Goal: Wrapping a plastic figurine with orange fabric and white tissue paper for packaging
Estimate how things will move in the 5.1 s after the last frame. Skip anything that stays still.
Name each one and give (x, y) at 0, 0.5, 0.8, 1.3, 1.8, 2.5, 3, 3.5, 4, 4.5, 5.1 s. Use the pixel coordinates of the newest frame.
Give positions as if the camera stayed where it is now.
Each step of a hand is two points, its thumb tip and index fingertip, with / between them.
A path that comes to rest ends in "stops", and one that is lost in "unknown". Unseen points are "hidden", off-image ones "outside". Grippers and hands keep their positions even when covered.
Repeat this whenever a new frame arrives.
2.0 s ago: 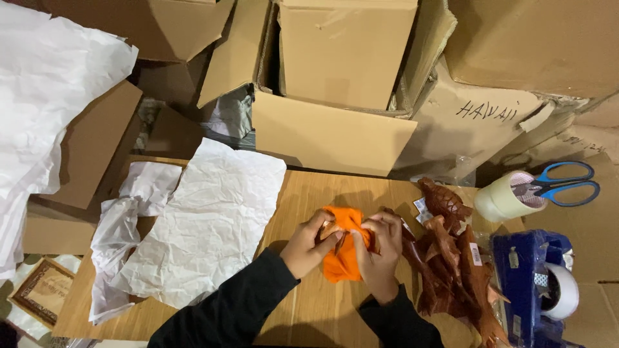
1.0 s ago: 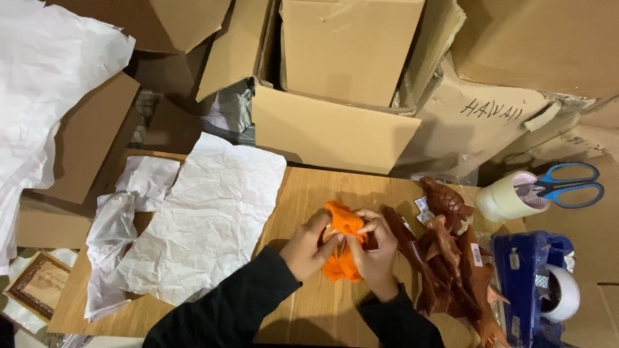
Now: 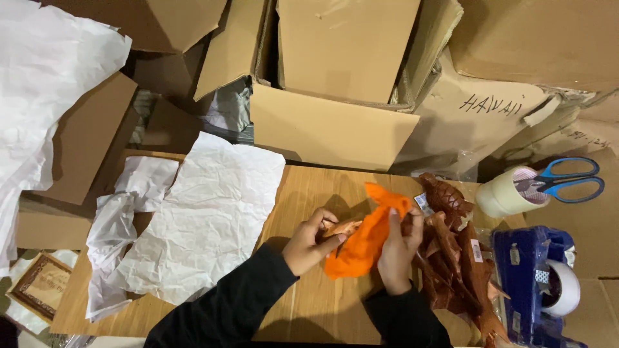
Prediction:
light brown hammerhead shark figurine: (339, 229) (342, 223) (342, 222) (332, 214) (334, 210) (343, 217) (349, 222) stops
orange cloth: (366, 237) (348, 246) (346, 245) (354, 242) (335, 243) (346, 252) (355, 248) stops
left hand: (343, 236)/(335, 226) (343, 234)/(334, 226) (343, 233)/(333, 224) (337, 223)/(329, 211) (325, 225)/(328, 214) (341, 237)/(343, 217) (343, 245)/(343, 219) stops
right hand: (395, 212)/(399, 209) (352, 225)/(353, 213) (352, 226)/(354, 211) (368, 215)/(373, 213) (343, 235)/(335, 224) (354, 232)/(353, 224) (370, 227)/(376, 220) stops

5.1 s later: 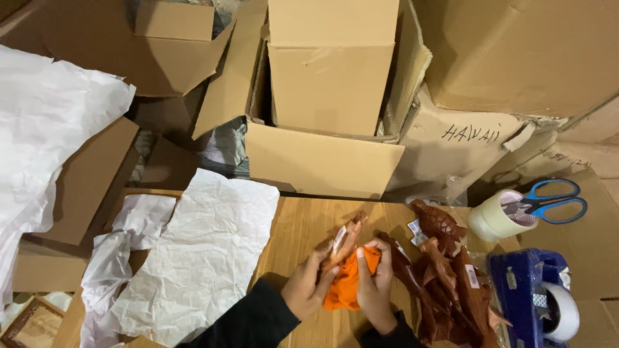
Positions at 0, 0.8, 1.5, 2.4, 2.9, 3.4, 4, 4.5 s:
left hand: (336, 270)/(334, 246) (334, 267)/(335, 245) (340, 275)/(343, 266) (341, 277)/(344, 267) (341, 279)/(343, 268) (341, 274)/(341, 265) (338, 268)/(334, 242) (334, 269)/(330, 245)
right hand: (363, 252)/(365, 249) (382, 272)/(395, 256) (355, 259)/(353, 254) (365, 254)/(376, 230) (368, 247)/(372, 237) (367, 246)/(365, 235) (373, 257)/(380, 246) (351, 254)/(349, 242)

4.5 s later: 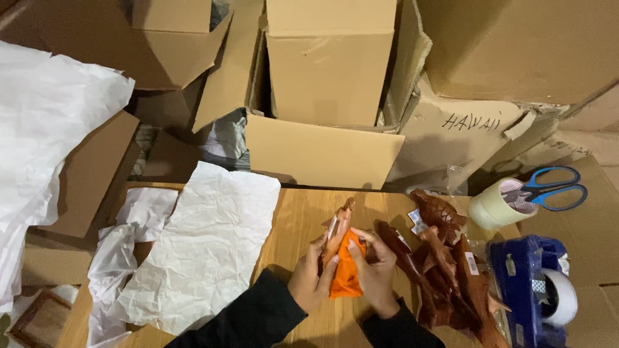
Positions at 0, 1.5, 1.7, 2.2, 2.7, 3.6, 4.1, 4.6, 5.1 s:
light brown hammerhead shark figurine: (336, 235) (319, 224) (331, 228) (336, 233) (326, 227) (336, 229) (327, 223) (338, 232) (337, 225)
orange cloth: (346, 267) (344, 263) (343, 258) (354, 265) (334, 261) (334, 266) (340, 265) (341, 268) (331, 265)
left hand: (334, 259)/(330, 236) (323, 242)/(323, 237) (331, 251)/(332, 244) (330, 248)/(338, 249) (325, 245)/(337, 232) (315, 233)/(325, 263) (320, 234)/(328, 236) (329, 244)/(338, 237) (327, 248)/(331, 224)
right hand: (351, 244)/(349, 232) (361, 248)/(362, 240) (342, 247)/(341, 237) (370, 246)/(372, 242) (328, 257)/(324, 242) (333, 253)/(328, 244) (349, 248)/(351, 242) (355, 244)/(356, 236) (335, 257)/(336, 239)

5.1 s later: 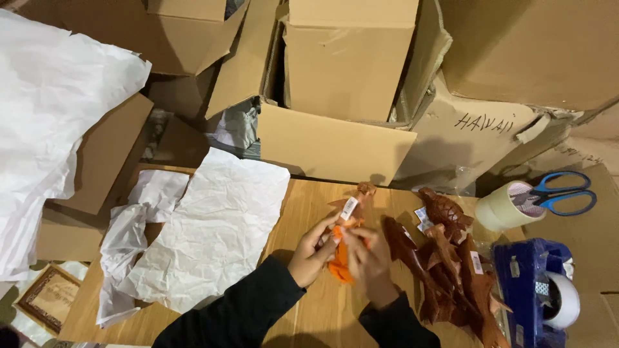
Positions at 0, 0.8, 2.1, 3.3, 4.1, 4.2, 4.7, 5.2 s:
light brown hammerhead shark figurine: (347, 217) (354, 221) (350, 226) (344, 235) stops
orange cloth: (339, 255) (348, 259) (351, 253) (346, 254) (344, 252) (350, 255) stops
left hand: (337, 238)/(341, 216) (337, 243)/(344, 221) (346, 248)/(344, 226) (338, 252)/(337, 236) (342, 251)/(335, 243) (343, 251)/(335, 242) (342, 246)/(339, 234) (341, 247)/(340, 232)
right hand: (344, 248)/(347, 230) (355, 242)/(358, 230) (359, 239)/(362, 233) (356, 252)/(358, 251) (353, 243)/(353, 245) (360, 240)/(357, 243) (361, 234)/(364, 234) (363, 239)/(364, 249)

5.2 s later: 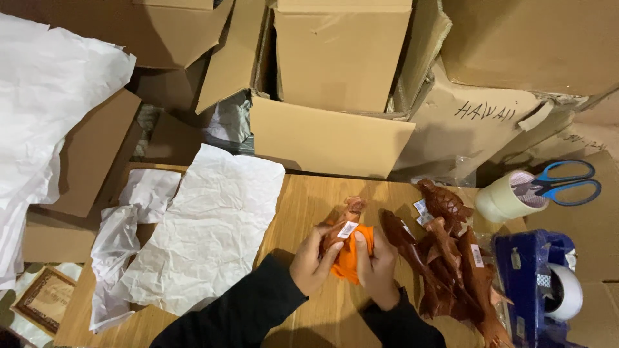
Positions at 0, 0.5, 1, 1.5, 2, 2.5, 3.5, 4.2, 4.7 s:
light brown hammerhead shark figurine: (341, 229) (333, 211) (357, 242) (350, 232) (339, 222) (341, 226) (337, 219) (319, 214) (305, 212)
orange cloth: (351, 254) (360, 252) (363, 256) (369, 252) (347, 256) (349, 258) (344, 239) (348, 244) (348, 245)
left hand: (338, 245)/(336, 229) (325, 230)/(335, 227) (344, 252)/(355, 262) (343, 251)/(355, 228) (331, 235)/(340, 245) (336, 238)/(345, 231) (332, 239)/(340, 229) (313, 215)/(317, 220) (310, 209)/(322, 222)
right hand: (360, 236)/(361, 246) (399, 246)/(386, 236) (395, 223)/(384, 224) (406, 230)/(391, 210) (350, 233)/(345, 236) (360, 231)/(352, 228) (346, 243)/(345, 236) (317, 263)/(312, 257) (318, 263)/(315, 252)

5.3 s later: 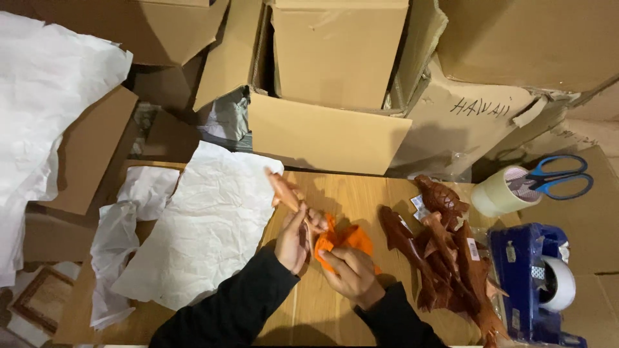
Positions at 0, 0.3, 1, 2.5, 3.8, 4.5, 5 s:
light brown hammerhead shark figurine: (291, 199) (301, 194) (285, 191) (351, 218) (276, 296) (285, 299) (291, 288)
orange cloth: (345, 242) (347, 244) (337, 250) (386, 237) (375, 239) stops
wrinkled white tissue paper sheet: (206, 226) (206, 226) (206, 226) (231, 225) (288, 244) (286, 243) (280, 241)
left hand: (306, 205)/(311, 217) (296, 205)/(308, 217) (267, 198)/(290, 196) (259, 313)/(248, 280) (256, 339)/(256, 308) (241, 323)/(263, 293) (255, 327)/(258, 289)
right hand: (324, 255)/(322, 250) (315, 254)/(309, 247) (312, 268)/(313, 267) (348, 230)/(339, 222) (294, 310)/(293, 304) (321, 310)/(318, 301) (322, 303)/(327, 269)

